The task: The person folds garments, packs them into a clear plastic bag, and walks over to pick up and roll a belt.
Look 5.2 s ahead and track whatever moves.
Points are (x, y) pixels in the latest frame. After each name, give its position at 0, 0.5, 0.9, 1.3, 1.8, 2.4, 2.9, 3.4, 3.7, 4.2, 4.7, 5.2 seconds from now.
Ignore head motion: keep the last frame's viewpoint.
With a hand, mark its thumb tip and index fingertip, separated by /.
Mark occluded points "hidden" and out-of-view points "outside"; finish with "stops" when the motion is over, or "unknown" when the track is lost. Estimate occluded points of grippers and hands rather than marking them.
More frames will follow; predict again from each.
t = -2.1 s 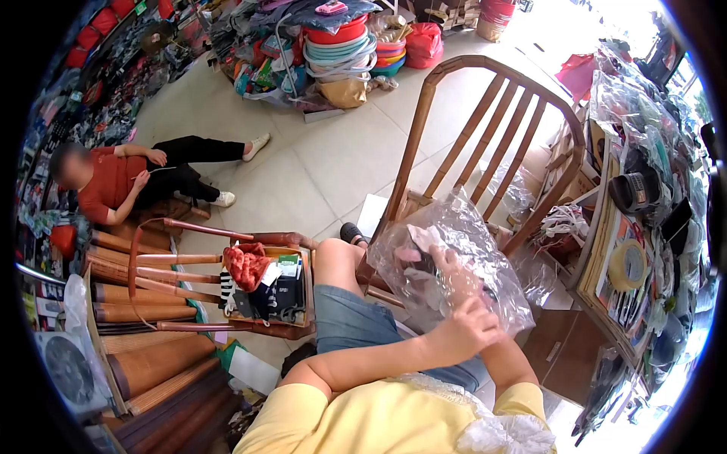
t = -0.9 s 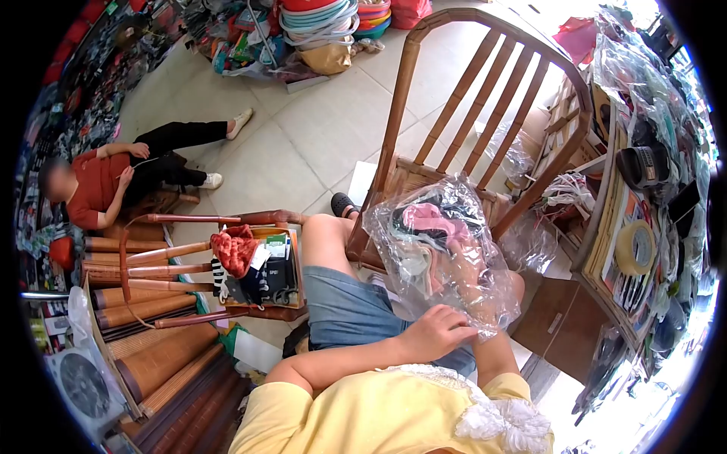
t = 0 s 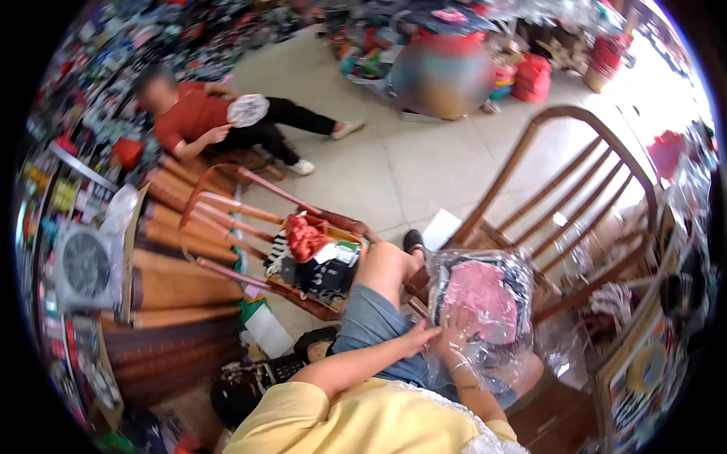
clear plastic bag of pink and black garments: (479, 306) (478, 299) (471, 297) (475, 295) (475, 299) (490, 265) (472, 291) (478, 290) (513, 278) (537, 254) (464, 168) (495, 31)
large wooden slat-back chair: (540, 233) (540, 233) (540, 233) (540, 233) (540, 233) (540, 233) (540, 233) (540, 233) (567, 221) (581, 240) (594, 283) (594, 283)
left hand: (441, 328)/(436, 320) (438, 321)/(438, 322) (436, 318)/(436, 324) (432, 319)/(430, 324) (422, 305)/(424, 308) (421, 278)/(412, 274) (421, 281)/(416, 279) (427, 283)/(426, 271) (468, 279)/(463, 267) (494, 252)/(484, 240) (406, 175)/(408, 176) (448, 20)/(448, 19)
right hand: (428, 332)/(441, 313) (441, 331)/(454, 314) (473, 364)/(481, 353) (537, 339)/(537, 338) (536, 331)/(535, 330) (537, 329)/(543, 333) (501, 342)/(508, 336) (511, 346)/(531, 341) (547, 330)/(562, 324) (550, 314)/(551, 313) (520, 200)/(521, 201) (543, 64)/(540, 64)

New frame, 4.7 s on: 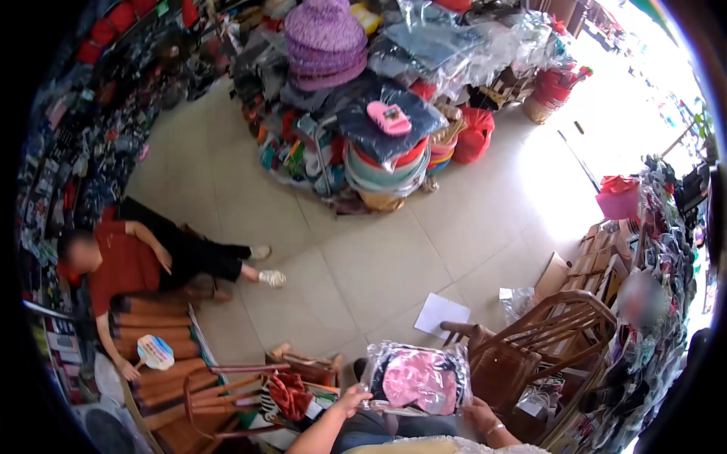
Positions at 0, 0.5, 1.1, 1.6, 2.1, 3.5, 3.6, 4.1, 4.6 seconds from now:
clear plastic bag of pink and black garments: (418, 379) (488, 212) (557, 63) (584, 61) (590, 28) (588, 20) (582, 14) (557, 19) (560, 17)
small knotted red plastic bag: hidden (559, 26) (559, 26) (559, 26) (559, 26) (559, 7) outside outside (561, 7)
left hand: (371, 395)/(372, 388) (408, 253)/(405, 233) (510, 72)/(511, 74) (551, 63)/(550, 62) (549, 16)/(543, 8) (550, 8)/(550, 8) outside (542, 2)/(540, 1) (552, 17)/(550, 15)
right hand: (462, 407)/(464, 405) (512, 275)/(508, 268) (573, 120)/(568, 118) (602, 103)/(598, 102) (609, 59)/(605, 61) (604, 39)/(602, 36) (596, 31)/(592, 28) (567, 40)/(566, 39) (575, 41)/(572, 41)

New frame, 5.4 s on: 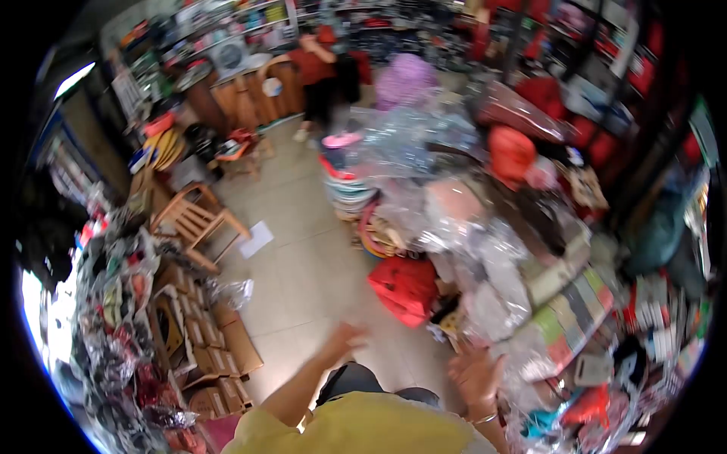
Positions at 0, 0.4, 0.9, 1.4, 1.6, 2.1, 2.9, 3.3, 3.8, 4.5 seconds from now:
left hand: (347, 329)/(356, 317) (172, 282)/(185, 271) (270, 362)/(273, 368) (214, 221)/(214, 226) (200, 195)/(202, 199) (250, 200)/(253, 204) (235, 163)/(238, 167) (241, 136)/(245, 138) (240, 130)/(245, 139) (265, 158)/(271, 160)
right hand: (507, 352)/(478, 338) (393, 235)/(378, 240) (295, 182)/(294, 187) (279, 165)/(280, 168) (283, 161)/(285, 164) (246, 117)/(246, 119) (188, 147)/(188, 150) (179, 162)/(180, 165) (204, 166)/(204, 172) (243, 185)/(247, 190)

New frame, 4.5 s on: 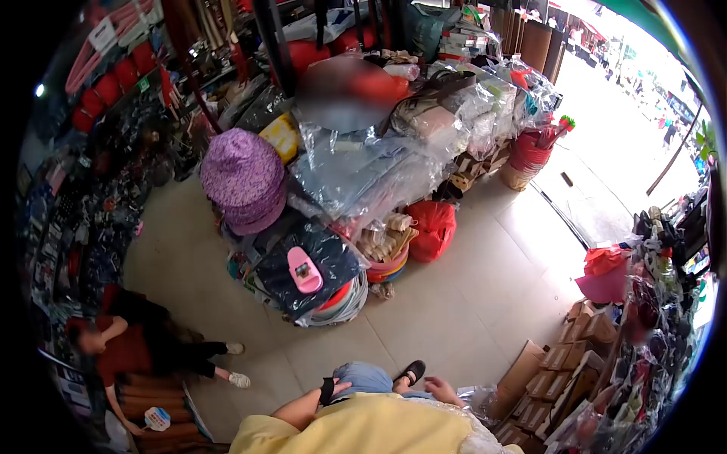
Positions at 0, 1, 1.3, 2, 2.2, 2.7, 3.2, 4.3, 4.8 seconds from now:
brown belt with eyelets: (429, 93) (429, 93) (429, 93) (430, 99) (443, 71) (549, 69) (523, 131) (476, 208) (486, 198)
left hand: (352, 382)/(340, 381) (458, 196)/(453, 197) (454, 160)/(446, 165) (465, 150)/(458, 150) (460, 149)/(455, 146) (514, 140)/(506, 135) (559, 160)/(551, 153) unknown
right hand: (424, 383)/(424, 379) (531, 228)/(528, 231) (529, 183)/(526, 184) (453, 84)/(447, 75) (461, 50)/(461, 44) (561, 27)/(557, 25) (552, 89)/(544, 94) (517, 183)/(513, 189) (523, 167)/(507, 172)

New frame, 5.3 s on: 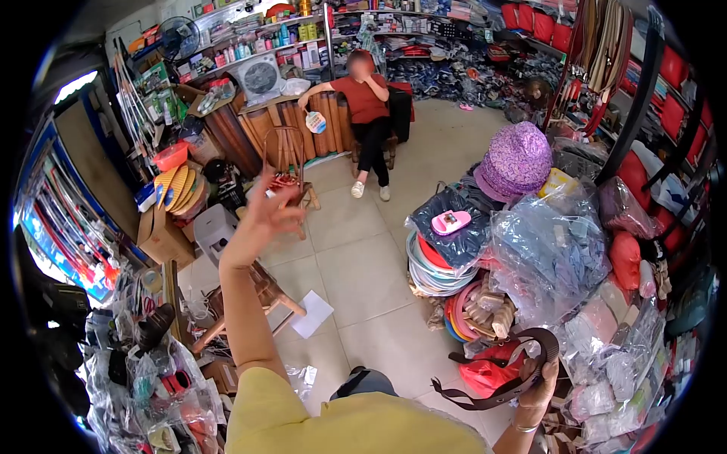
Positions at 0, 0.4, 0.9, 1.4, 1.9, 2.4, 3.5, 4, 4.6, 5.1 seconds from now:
brown belt with eyelets: (517, 369) (498, 360) (523, 343) (561, 361) (550, 367) (541, 324) (472, 306) (475, 318) (413, 291) (340, 308)
left hand: (275, 220)/(274, 172) (413, 350)/(424, 341) (443, 404)/(452, 396) (409, 382)/(408, 381) (437, 390)/(440, 387) (484, 313)/(496, 324) (502, 261)/(508, 299) (464, 340)/(467, 328) (398, 299)/(397, 284) (337, 284)/(326, 282)
right hand: (550, 364)/(546, 345) (517, 354)/(506, 330) (566, 336)/(549, 311) (611, 352)/(614, 334) (583, 349)/(585, 333) (556, 350)/(566, 325) (501, 307)/(495, 285) (476, 330)/(478, 305) (438, 318)/(439, 308) (558, 285)/(533, 264)

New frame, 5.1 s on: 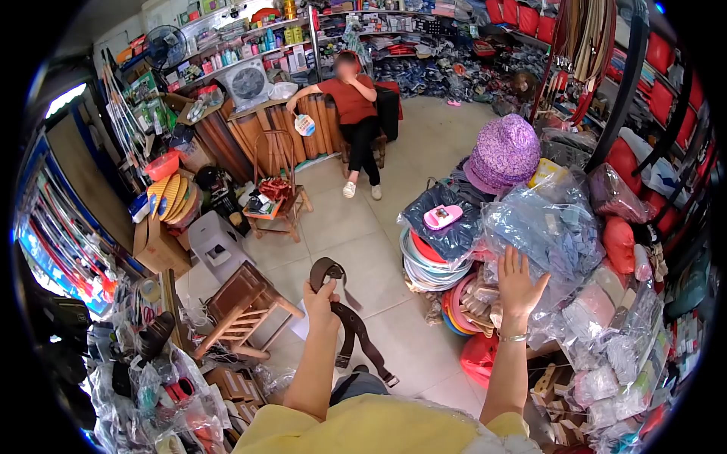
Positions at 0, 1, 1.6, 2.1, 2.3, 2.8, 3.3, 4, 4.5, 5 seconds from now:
brown belt with eyelets: (337, 304) (326, 296) (326, 293) (392, 314) (403, 301) (474, 303) (472, 314) (487, 279) (535, 296) (480, 375)
left hand: (333, 281)/(322, 279) (315, 275)/(305, 276) (323, 279)/(312, 280) (389, 322)/(389, 306) (386, 319)/(386, 304) (395, 327)/(395, 313) (367, 344)/(359, 331) (470, 315)/(469, 286) (450, 320)/(450, 306) (469, 382)/(476, 366)
right hand: (551, 270)/(524, 251) (546, 276)/(525, 260) (538, 278)/(521, 264) (393, 321)/(394, 293) (413, 307)/(419, 291) (519, 296)/(530, 281) (516, 291)/(529, 282) (490, 286)/(500, 261) (576, 299)/(584, 282) (484, 388)/(495, 367)

